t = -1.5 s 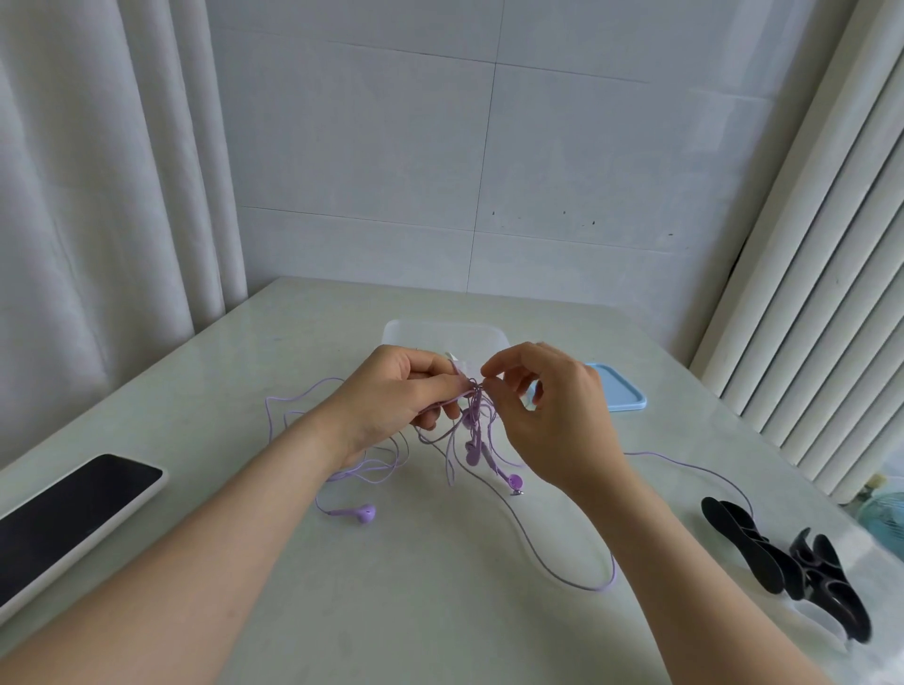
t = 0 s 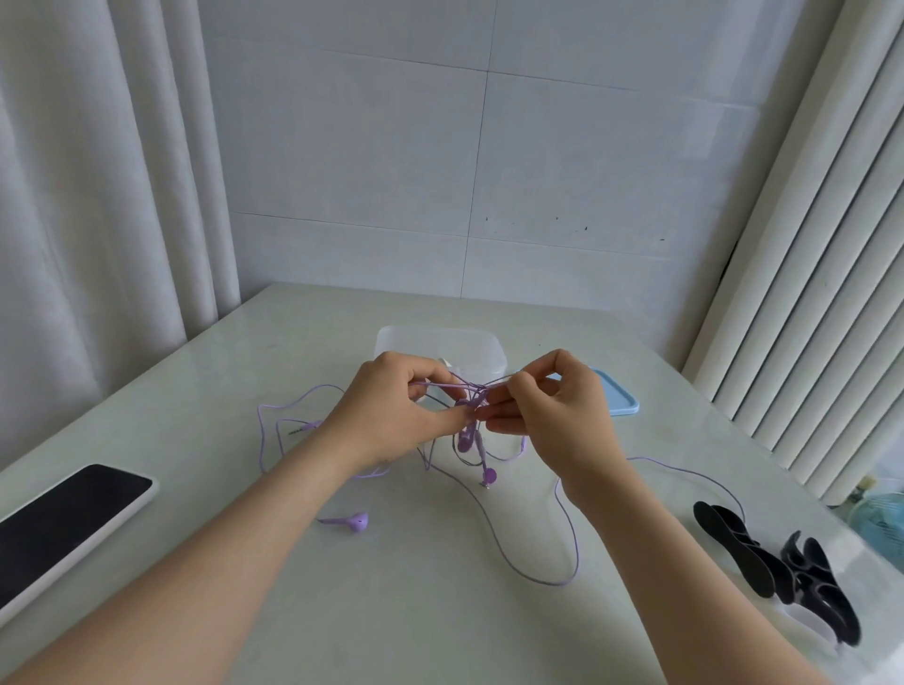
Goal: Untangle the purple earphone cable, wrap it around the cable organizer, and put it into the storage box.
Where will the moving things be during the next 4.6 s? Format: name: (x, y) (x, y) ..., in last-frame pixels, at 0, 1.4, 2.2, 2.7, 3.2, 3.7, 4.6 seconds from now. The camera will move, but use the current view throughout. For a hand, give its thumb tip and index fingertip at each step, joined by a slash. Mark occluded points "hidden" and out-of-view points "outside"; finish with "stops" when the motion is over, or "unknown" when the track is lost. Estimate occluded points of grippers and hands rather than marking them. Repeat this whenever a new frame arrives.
purple wired earphones: (370, 472) (371, 470) (366, 467) (363, 468) (376, 454) (372, 447) (369, 449)
purple wired earphones: (476, 438) (467, 433) (465, 432) (477, 427) (486, 434) (499, 436) (516, 440)
left hand: (481, 408)/(468, 393) (453, 386)/(468, 392) (437, 369)/(458, 365) (434, 359)/(436, 364) (415, 320)/(425, 334) (395, 318)/(395, 323) (382, 310)/(405, 319)
right hand: (521, 385)/(518, 384) (522, 389)/(493, 383) (489, 387)/(480, 399) (504, 369)/(513, 387) (516, 389)/(520, 402) (497, 379)/(491, 359) (499, 382)/(502, 389)

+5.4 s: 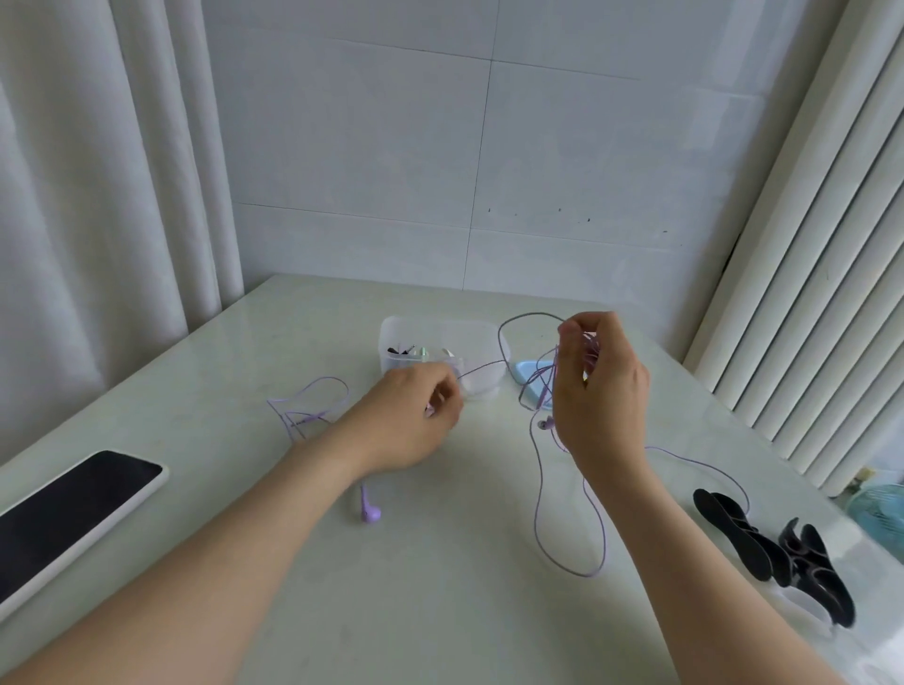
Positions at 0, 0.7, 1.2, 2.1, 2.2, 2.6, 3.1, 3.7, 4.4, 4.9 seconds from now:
purple wired earphones: (318, 418) (403, 447) (404, 457) (400, 460) (413, 460) (402, 436) (395, 438) (458, 467) (461, 468) (463, 474)
purple wired earphones: (545, 403) (571, 481) (571, 460) (630, 435) stops
black cable organizer: (739, 534) (739, 534) (739, 534) (739, 534) (739, 534) (706, 480) (669, 419) (501, 370) (488, 350) (480, 362)
left hand: (458, 398)/(452, 412) (401, 329)/(393, 340) (469, 357)/(466, 391) (402, 348)/(385, 367) (430, 335)/(416, 339) (510, 395)/(537, 393) (535, 390)/(530, 401) (491, 340)/(497, 347) (470, 345)/(470, 353) (463, 348)/(473, 359)
right hand: (575, 327)/(567, 340) (547, 420)/(564, 431) (585, 377)/(592, 391) (428, 448)/(431, 463) (455, 423)/(448, 439) (668, 469)/(667, 451) (687, 447)/(679, 433) (502, 349)/(481, 361) (488, 354)/(509, 335) (502, 368)/(489, 358)

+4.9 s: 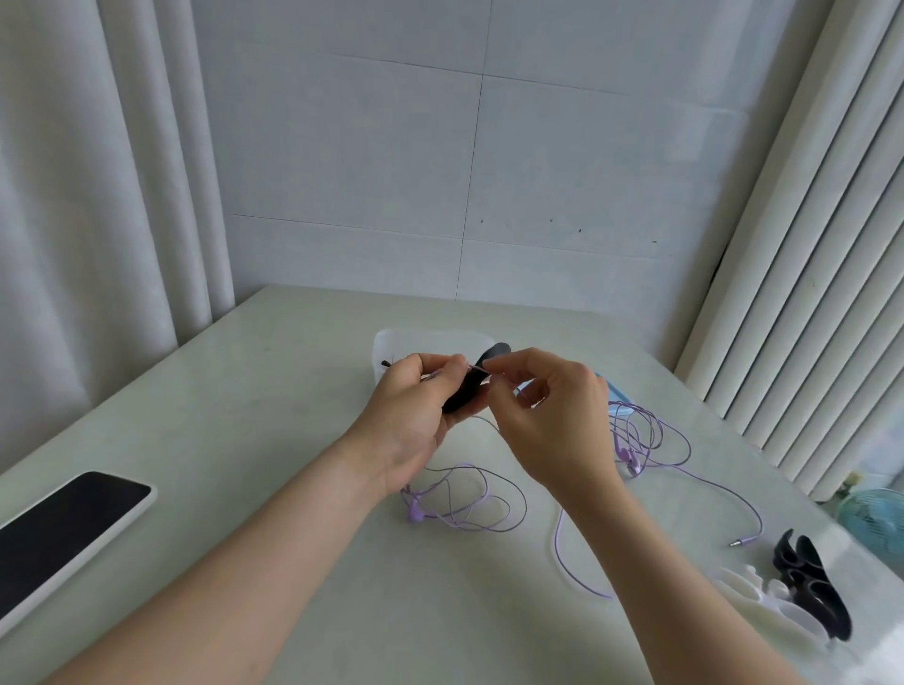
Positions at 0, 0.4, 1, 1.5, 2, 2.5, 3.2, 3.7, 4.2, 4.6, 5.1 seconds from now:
purple wired earphones: (459, 490) (459, 489) (459, 488) (455, 485) (461, 488) (490, 478) (478, 491) (502, 477) (466, 479) (500, 467) (486, 493)
black cable organizer: (475, 377) (479, 374) (485, 375) (450, 369) (479, 377) (514, 394) (452, 361) (521, 419) (462, 371) (487, 423) (465, 368)
left hand: (458, 362)/(468, 373) (469, 375)/(480, 357) (474, 367)/(491, 378) (449, 358)/(451, 355) (485, 385)/(489, 383) (504, 394)/(520, 378) (453, 361)/(456, 348) (508, 424)/(517, 400) (458, 371)/(460, 358) (478, 423)/(494, 407) (456, 363)/(459, 354)
right hand: (497, 382)/(484, 373) (500, 377)/(493, 373) (501, 373)/(500, 378) (463, 412)/(458, 432) (508, 368)/(492, 391) (553, 338)/(544, 354) (475, 379)/(478, 420) (582, 351)/(569, 361) (475, 448)/(472, 471) (566, 332)/(546, 349) (492, 447)/(483, 468)

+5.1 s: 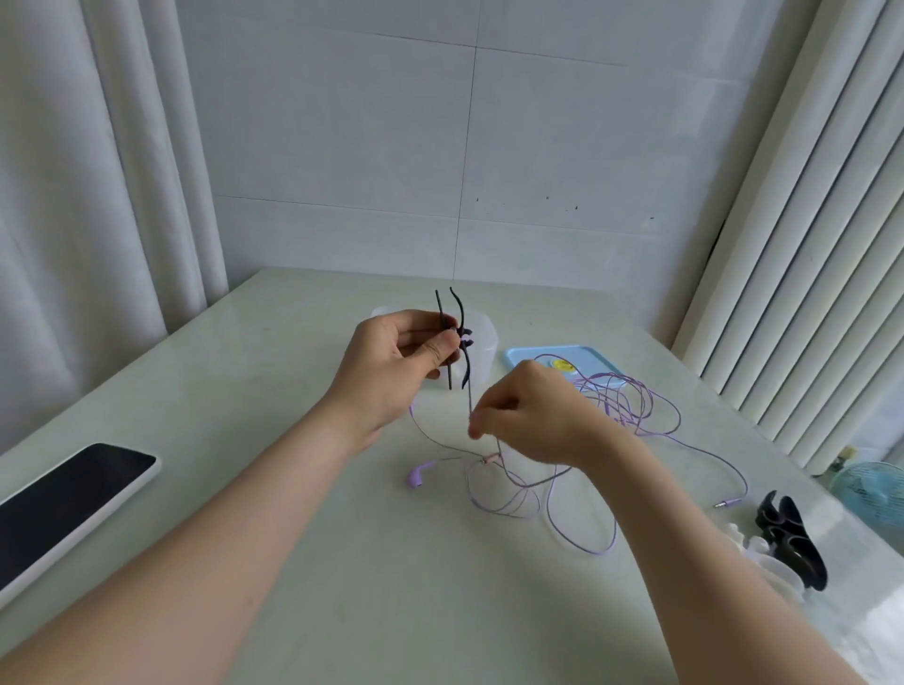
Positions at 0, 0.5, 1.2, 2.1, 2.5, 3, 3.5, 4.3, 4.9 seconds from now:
purple wired earphones: (480, 459) (484, 459) (491, 457) (487, 456) (491, 455) (492, 455) (490, 454) (472, 442) (481, 442)
black cable organizer: (458, 338) (450, 340) (485, 376) (451, 349) (465, 358) (499, 364) (482, 345) (472, 370) (497, 387)
left hand: (450, 335)/(453, 326) (439, 333)/(450, 342) (479, 371)/(493, 370) (449, 348)/(454, 339) (474, 351)/(478, 363) (490, 363)/(510, 360) (480, 348)/(480, 335) (470, 364)/(475, 361) (494, 380)/(499, 377)
right hand: (486, 416)/(477, 436) (479, 419)/(474, 443) (530, 321)/(527, 355) (465, 367)/(454, 398) (503, 330)/(484, 363) (529, 312)/(526, 355) (501, 358)/(501, 392) (535, 296)/(508, 321) (573, 294)/(542, 321)

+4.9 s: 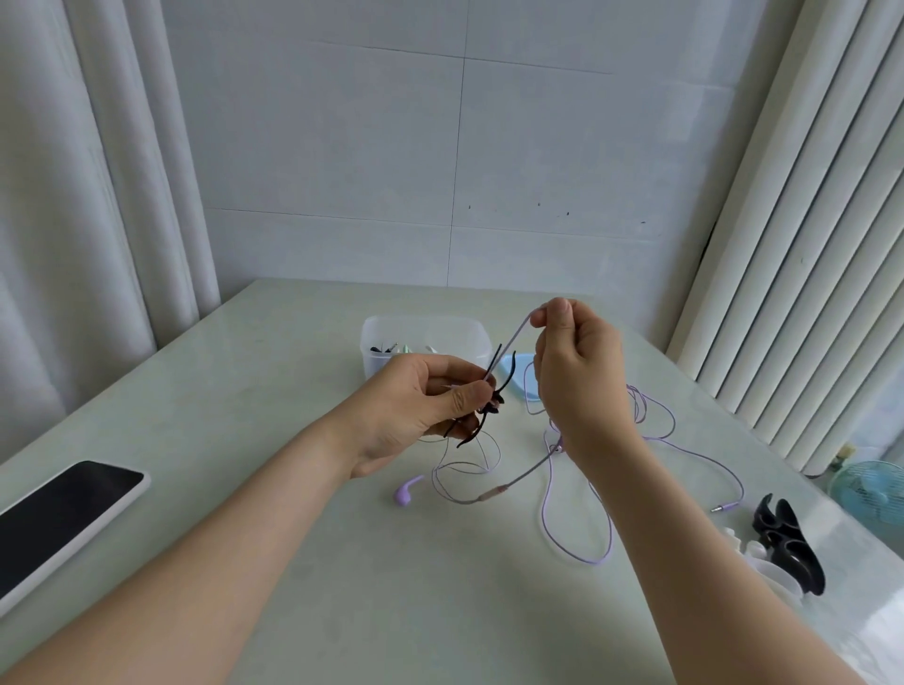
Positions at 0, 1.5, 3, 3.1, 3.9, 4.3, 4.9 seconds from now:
purple wired earphones: (473, 452) (489, 444) (466, 394) (454, 386) (488, 412) (480, 391) (433, 379)
black cable organizer: (489, 395) (488, 385) (465, 348) (452, 339) (484, 375) (469, 365) (428, 349)
left hand: (485, 389)/(491, 385) (483, 386)/(487, 371) (456, 350)/(464, 337) (441, 336)/(448, 328) (481, 375)/(492, 380) (465, 355)/(483, 355) (422, 327)/(426, 339)
right hand: (562, 301)/(532, 328) (525, 339)/(519, 351) (499, 378)/(488, 403) (478, 393)/(466, 420) (515, 312)/(531, 358) (515, 340)/(512, 380) (451, 403)/(446, 436)

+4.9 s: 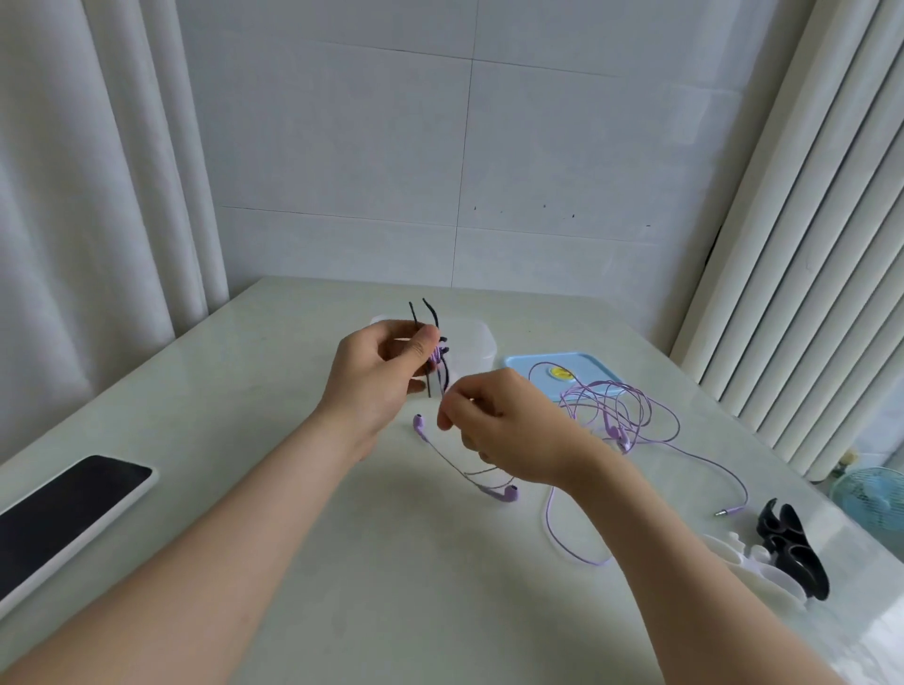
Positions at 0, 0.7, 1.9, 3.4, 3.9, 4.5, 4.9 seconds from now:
purple wired earphones: (439, 379) (497, 395) (487, 392) (501, 392) (458, 351) (494, 337) (459, 332)
black cable organizer: (435, 349) (493, 401) (485, 390) (501, 389) (458, 352) (501, 336) (467, 330)
clear plastic storage box: (449, 350) (449, 350) (449, 350) (449, 350) (449, 350) (408, 348) (390, 361)
left hand: (430, 327)/(433, 339) (489, 398)/(498, 385) (478, 373)/(500, 370) (491, 376)/(511, 370) (436, 343)/(462, 353) (393, 374)/(400, 363) (386, 370)/(396, 386)
right hand: (457, 403)/(452, 435) (531, 339)/(517, 367) (529, 324)/(527, 354) (520, 363)/(517, 401) (493, 360)/(463, 367) (509, 352)/(515, 332) (463, 326)/(483, 335)

